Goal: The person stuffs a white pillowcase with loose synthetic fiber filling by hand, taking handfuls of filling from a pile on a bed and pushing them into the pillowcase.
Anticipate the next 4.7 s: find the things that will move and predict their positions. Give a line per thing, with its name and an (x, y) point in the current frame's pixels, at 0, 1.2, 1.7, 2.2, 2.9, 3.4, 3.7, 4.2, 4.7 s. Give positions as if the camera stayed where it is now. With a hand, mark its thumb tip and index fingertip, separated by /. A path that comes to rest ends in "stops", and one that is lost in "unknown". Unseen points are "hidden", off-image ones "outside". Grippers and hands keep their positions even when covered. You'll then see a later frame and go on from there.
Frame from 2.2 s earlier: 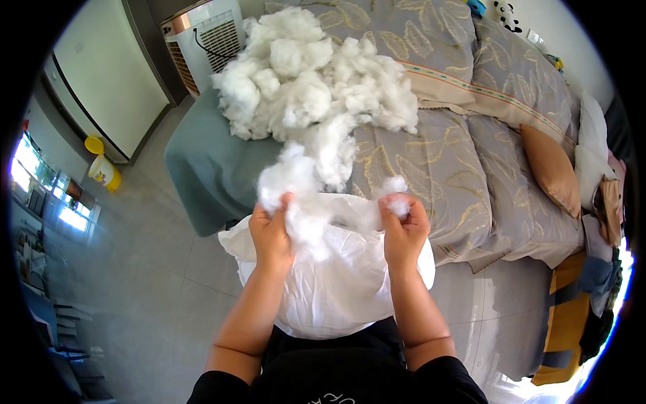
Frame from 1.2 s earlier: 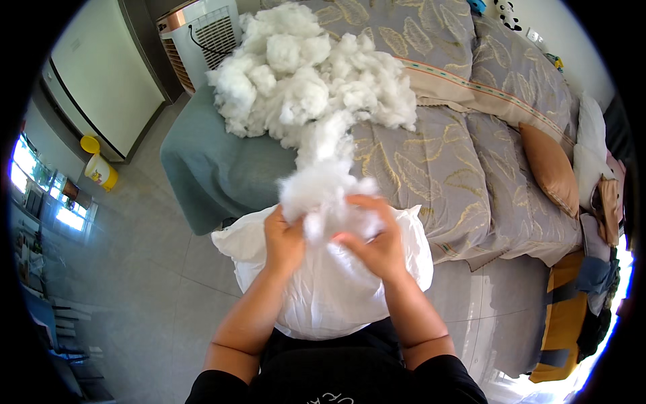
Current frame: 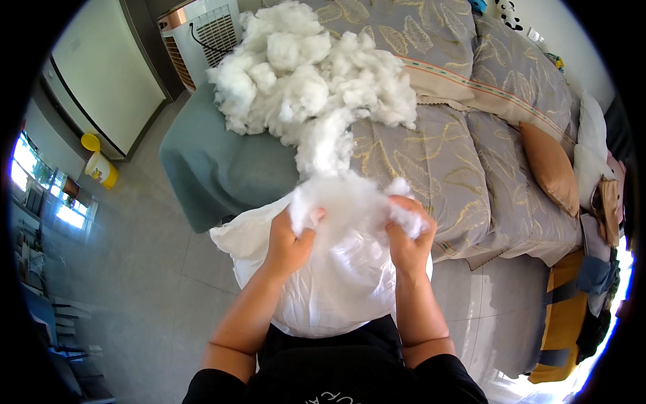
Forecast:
handful of white fiber filling: (348, 205) (336, 197) (303, 183) (312, 198) (321, 198) (319, 220) (322, 253) (327, 243) (325, 242)
left hand: (309, 229)/(315, 211) (320, 210)/(311, 208) (299, 199)/(289, 187) (306, 205)/(297, 187) (315, 214)/(303, 193) (286, 198)/(295, 204) (325, 221)/(323, 224) (316, 213)/(319, 212) (311, 212)/(313, 213)
right hand: (379, 221)/(385, 202) (361, 231)/(361, 213) (331, 277)/(320, 259) (318, 294)/(314, 289) (344, 230)/(350, 205) (381, 207)/(385, 198) (337, 231)/(339, 224) (359, 217)/(367, 211) (370, 213)/(373, 202)

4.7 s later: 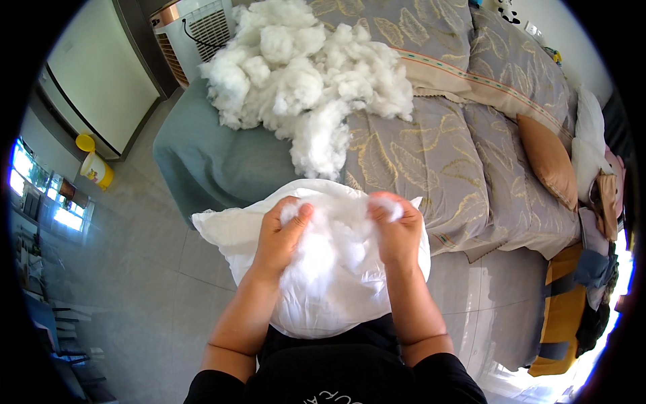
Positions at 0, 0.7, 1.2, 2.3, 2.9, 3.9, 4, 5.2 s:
handful of white fiber filling: (323, 237) (328, 248) (328, 247) (327, 235) (338, 216) (362, 203) (362, 202) (348, 215)
left hand: (308, 206)/(310, 207) (318, 201)/(322, 201) (319, 210)/(322, 213) (298, 200)/(302, 200) (307, 201)/(302, 196) (317, 222)/(314, 208) (317, 223)/(316, 211) (320, 252)/(314, 238)
right hand: (369, 207)/(372, 195) (330, 235)/(332, 222) (340, 230)/(339, 212) (369, 218)/(371, 206) (363, 213)/(370, 207) (385, 208)/(392, 183) (385, 207)/(393, 180) (365, 222)/(361, 206)

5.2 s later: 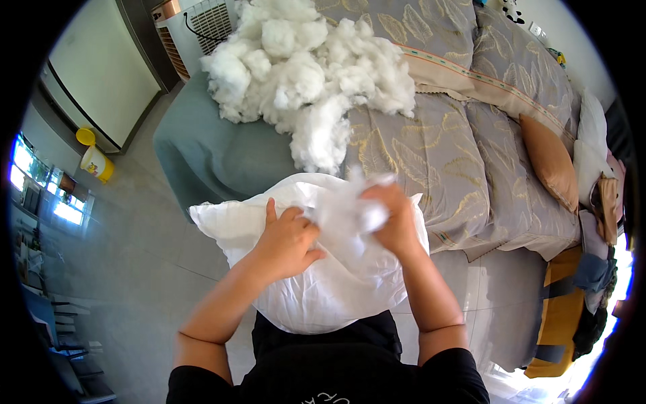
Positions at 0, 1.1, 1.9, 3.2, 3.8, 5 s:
white pillowcase: (323, 271) (317, 257) stops
small handful of white fiber filling: hidden hidden (381, 138) (327, 189) (334, 193) hidden
clump of white fiber filling: (320, 139) (320, 139) (292, 125) (301, 132) (301, 132) (310, 137)
left hand: (319, 247)/(313, 233) (311, 193)/(309, 183) (289, 132)/(284, 136) (300, 177)/(306, 188) (290, 173)/(289, 181) (304, 155)/(293, 139)
right hand: (365, 218)/(361, 202) (322, 141)/(324, 126) (380, 140)/(380, 130) (343, 210)/(343, 188) (364, 192)/(367, 182) (330, 195)/(333, 189)

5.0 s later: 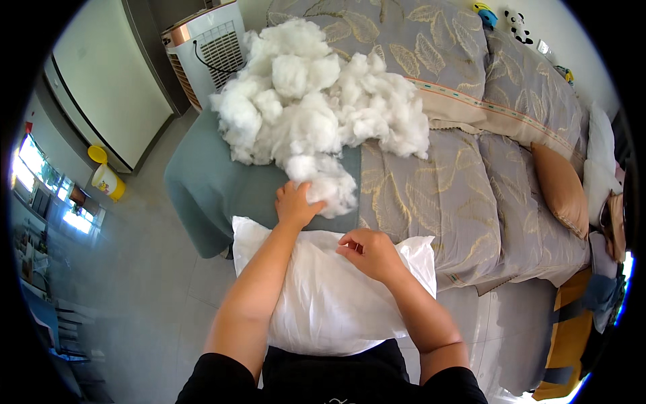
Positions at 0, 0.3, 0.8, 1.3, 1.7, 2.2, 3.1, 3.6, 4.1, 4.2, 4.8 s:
clump of white fiber filling: (323, 184) (347, 188) (348, 210) (318, 242) (335, 262) (334, 241) (343, 231) (360, 243) (335, 231) (330, 239) (339, 226)
left hand: (316, 202)/(305, 185) (326, 209)/(330, 205) (327, 205)/(331, 191) (280, 213)/(297, 204) (312, 236)/(326, 228) (315, 226)/(322, 213) (331, 221)/(330, 225) (342, 252)/(344, 251) (324, 225)/(325, 213) (315, 223)/(323, 214) (311, 214)/(316, 210)
right hand: (343, 251)/(346, 245) (350, 218)/(356, 188) (343, 239)/(348, 214) (382, 235)/(380, 227) (353, 262)/(353, 242) (338, 267)/(339, 239) (346, 254)/(347, 229) (359, 252)/(360, 225) (329, 264)/(336, 216) (341, 257)/(362, 204) (367, 228)/(371, 207)

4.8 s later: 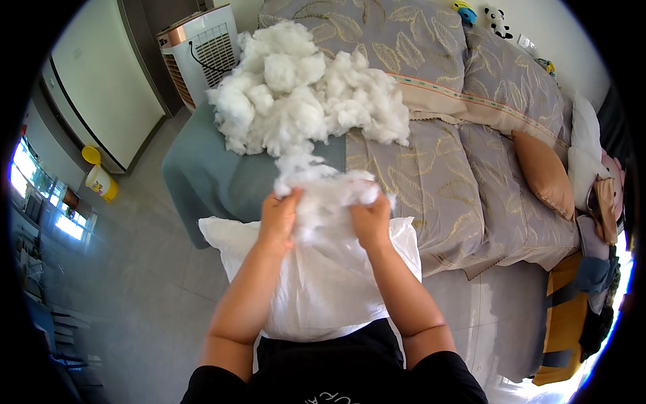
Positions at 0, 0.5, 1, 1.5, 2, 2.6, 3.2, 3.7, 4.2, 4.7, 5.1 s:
white pillowcase: (318, 281) (318, 281) (318, 281) (318, 281) (305, 299) (319, 286) (314, 275) (310, 273) (319, 287) (315, 289) (309, 290)
clump of white fiber filling: (325, 200) (336, 201) (342, 204) (347, 207) (313, 265) (329, 262) hidden hidden hidden hidden hidden
left hand: (300, 187)/(304, 186) (305, 181)/(320, 184) (317, 187)/(319, 188) (333, 240)/(337, 222) (272, 272)/(273, 268) (313, 277)/(308, 273) (311, 280)/(311, 274) (320, 301)/(324, 302) (296, 279)/(287, 276) (305, 304)/(296, 296) (279, 304)/(275, 294)
right hand: (351, 201)/(354, 181) (334, 211)/(337, 194) (346, 209)/(352, 183) (344, 226)/(346, 199) (333, 280)/(326, 270) (376, 214)/(372, 202) (308, 300)/(294, 287) (319, 324)/(318, 317) (390, 294)/(384, 289) (344, 305)/(338, 300) (350, 292)/(356, 285)

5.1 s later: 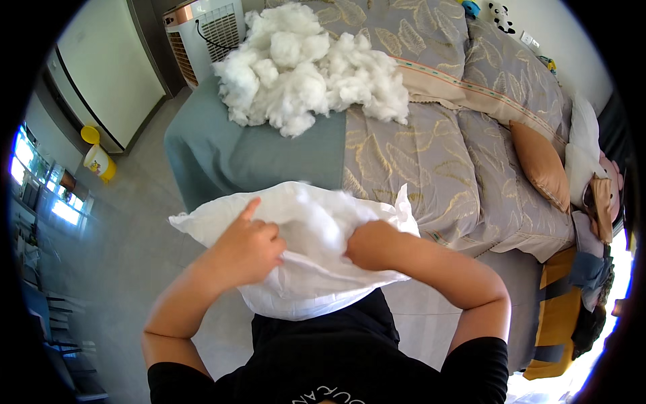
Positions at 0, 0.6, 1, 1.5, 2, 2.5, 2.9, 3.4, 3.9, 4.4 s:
white pillowcase: (306, 255) (311, 265) (336, 258) (382, 250) (375, 232) (388, 234) (358, 244) (311, 245) (324, 167) (311, 125)
tiny scrap of white fiber: hidden (401, 286) (401, 286) (401, 286) (414, 275) hidden hidden hidden hidden hidden
left hand: (276, 263)/(273, 252) (256, 210)/(261, 201) (308, 260)/(305, 255) (367, 259)/(374, 249) (413, 271)/(422, 263) (365, 231)/(369, 210) (334, 232)/(329, 224) (232, 177)/(229, 179) (157, 39)/(155, 43) outside
right hand: (347, 257)/(353, 251) (373, 230)/(372, 220) (347, 295)/(345, 293) (408, 295)/(409, 292) (396, 280)/(396, 280) (387, 262)/(384, 256) (368, 276)/(362, 274) (375, 235)/(368, 216) (505, 86)/(506, 84) (457, 60)/(477, 50)

